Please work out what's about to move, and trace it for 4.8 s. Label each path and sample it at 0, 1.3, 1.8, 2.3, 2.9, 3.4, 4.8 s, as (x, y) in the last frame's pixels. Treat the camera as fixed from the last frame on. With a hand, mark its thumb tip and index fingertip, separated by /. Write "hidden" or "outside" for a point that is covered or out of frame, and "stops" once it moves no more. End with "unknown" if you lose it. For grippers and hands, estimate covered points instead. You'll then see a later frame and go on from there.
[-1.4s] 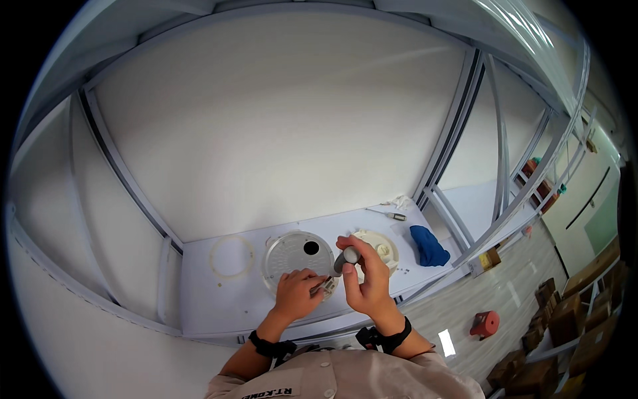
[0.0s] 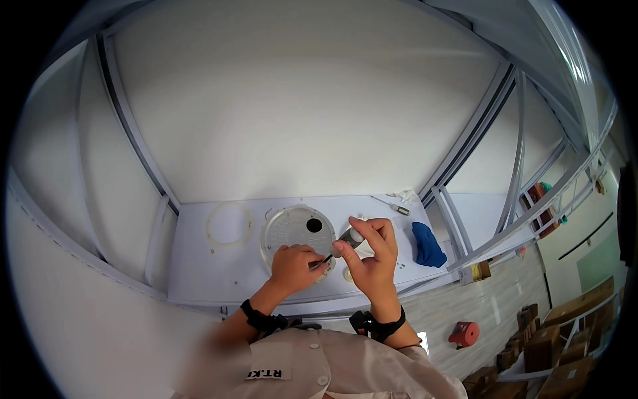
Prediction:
large grey-handled screwdriver: (346, 242) (362, 232) (383, 233) (381, 237) (379, 243) (355, 240) (343, 242)
left hand: (324, 265)/(321, 262) (326, 263)/(319, 262) (323, 266)/(319, 261) (329, 272)/(323, 259) (312, 282)/(319, 262) (279, 291)/(293, 273) (309, 268)/(307, 265)
right hand: (344, 245)/(356, 214) (352, 233)/(388, 200) (375, 233)/(416, 207) (371, 239)/(412, 212) (367, 244)/(408, 217) (344, 244)/(377, 210) (331, 250)/(352, 212)

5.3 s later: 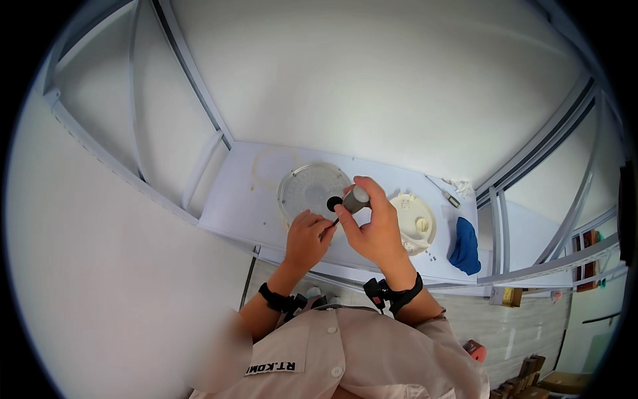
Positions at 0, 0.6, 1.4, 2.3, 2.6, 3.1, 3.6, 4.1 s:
large grey-handled screwdriver: (350, 204) (342, 211) (344, 210) (342, 209) (342, 208) (343, 207) (334, 210) (344, 206)
right hand: (338, 208)/(350, 181) (343, 217)/(335, 188) (337, 218)/(340, 193) (346, 211)/(345, 189) (347, 210)/(344, 186) (336, 210)/(341, 185) (331, 217)/(330, 190) (348, 209)/(348, 178)

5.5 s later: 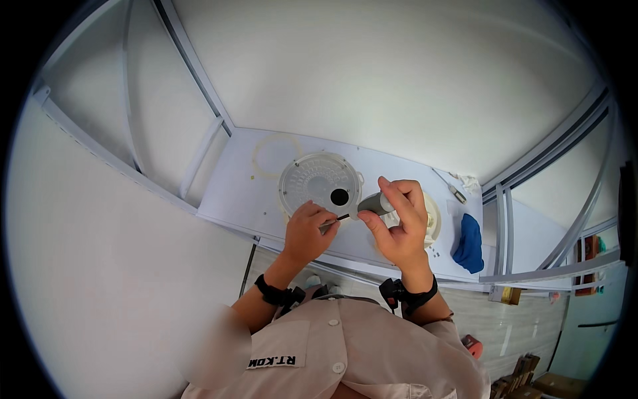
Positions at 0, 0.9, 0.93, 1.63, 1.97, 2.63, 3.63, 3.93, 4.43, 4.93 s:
large grey-handled screwdriver: (367, 206) (375, 201) (375, 201) (407, 200) (407, 210) (367, 210) (373, 207) (389, 215) (419, 237) (459, 252)
round metal inner lid plate: (319, 186) (319, 186) (319, 186) (319, 186) (319, 186) (320, 188) (325, 184) (343, 183) (381, 197) (430, 219)
left hand: (335, 223)/(333, 219) (337, 220)/(332, 219) (337, 220)/(332, 219) (338, 221)/(331, 220) (332, 214)/(327, 212) (304, 200)/(303, 194) (289, 188)/(283, 181) (306, 186)/(299, 177) (346, 197)/(340, 188) (397, 217)/(390, 212)
right hand: (370, 214)/(379, 177) (378, 204)/(393, 171) (379, 204)/(394, 171) (411, 201)/(433, 172) (407, 204)/(408, 183) (347, 205)/(363, 206) (353, 197)/(364, 205) (372, 197)/(378, 206) (407, 216)/(410, 227) (447, 237)/(449, 247)

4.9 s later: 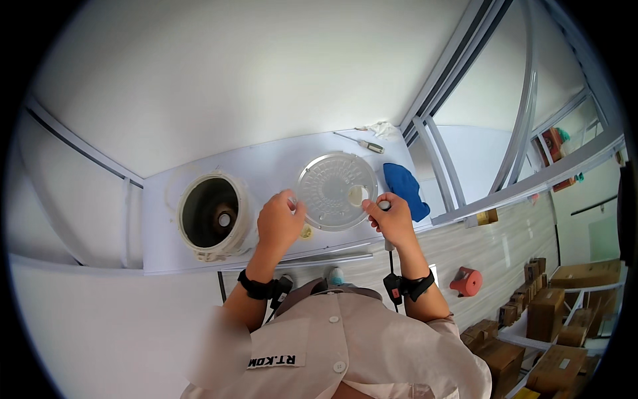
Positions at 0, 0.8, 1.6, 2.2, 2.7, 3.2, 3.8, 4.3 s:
large grey-handled screwdriver: (385, 211) (389, 198) (369, 179) (358, 185) (388, 183) (384, 195) (398, 173) (365, 187)
round metal inner lid plate: (337, 191) (348, 194) (341, 179) (331, 179) (347, 172) (335, 187) (304, 189) (310, 196)
left hand: (301, 204)/(293, 201) (320, 209)/(314, 207) (328, 208)/(320, 204) (323, 210)/(315, 202) (318, 203)/(309, 197) (315, 200)/(312, 194) (277, 208)/(278, 200) (285, 214)/(285, 207)
right hand: (362, 202)/(372, 209) (368, 196)/(376, 201) (351, 182)/(358, 181) (343, 188)/(349, 185) (370, 178)/(375, 181) (364, 192)/(371, 194) (395, 169)/(400, 156) (365, 180)/(374, 179)

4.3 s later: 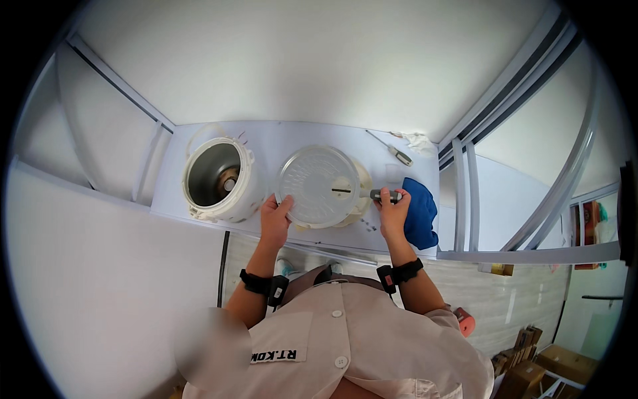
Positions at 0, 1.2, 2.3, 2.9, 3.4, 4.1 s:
large grey-handled screwdriver: (377, 195) hidden (363, 205) stops
round metal inner lid plate: (318, 187) (351, 198) (307, 215) (259, 239) (258, 270) (244, 251)
blue cloth: (420, 212) (422, 203) (233, 296) (205, 346) (179, 360) (203, 369)
left hand: (288, 196)/(291, 189) (322, 202)/(325, 196) (269, 220)/(302, 207) (222, 244)/(241, 226) (229, 277)/(245, 253) (221, 269)/(230, 245)
right hand: (383, 188)/(394, 189) (402, 223)/(421, 201) (312, 261)/(282, 234) (304, 297)/(274, 281) (288, 285)/(259, 264) (293, 315)/(264, 299)

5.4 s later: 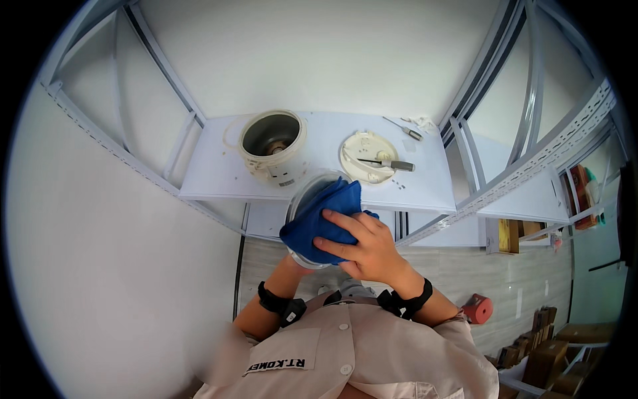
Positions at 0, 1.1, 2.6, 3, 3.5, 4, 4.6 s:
round metal inner lid plate: (321, 214) (321, 208) (328, 219) (330, 214) (353, 198) (393, 161) (398, 147)
blue cloth: (321, 222) (327, 232) (351, 211) (342, 219) (376, 206) (439, 175) (432, 177)
left hand: (316, 210)/(340, 195) (307, 212)/(341, 208) (303, 225)/(331, 209) (310, 212)/(332, 201) (348, 224)/(351, 206) (378, 188)/(396, 159) (382, 175)/(403, 150)
right hand: (344, 258)/(318, 243) (345, 262)/(324, 250) (365, 234)/(347, 211) (363, 245)/(338, 229) (391, 228)/(376, 204) (437, 190)/(442, 170) (425, 191)/(425, 174)

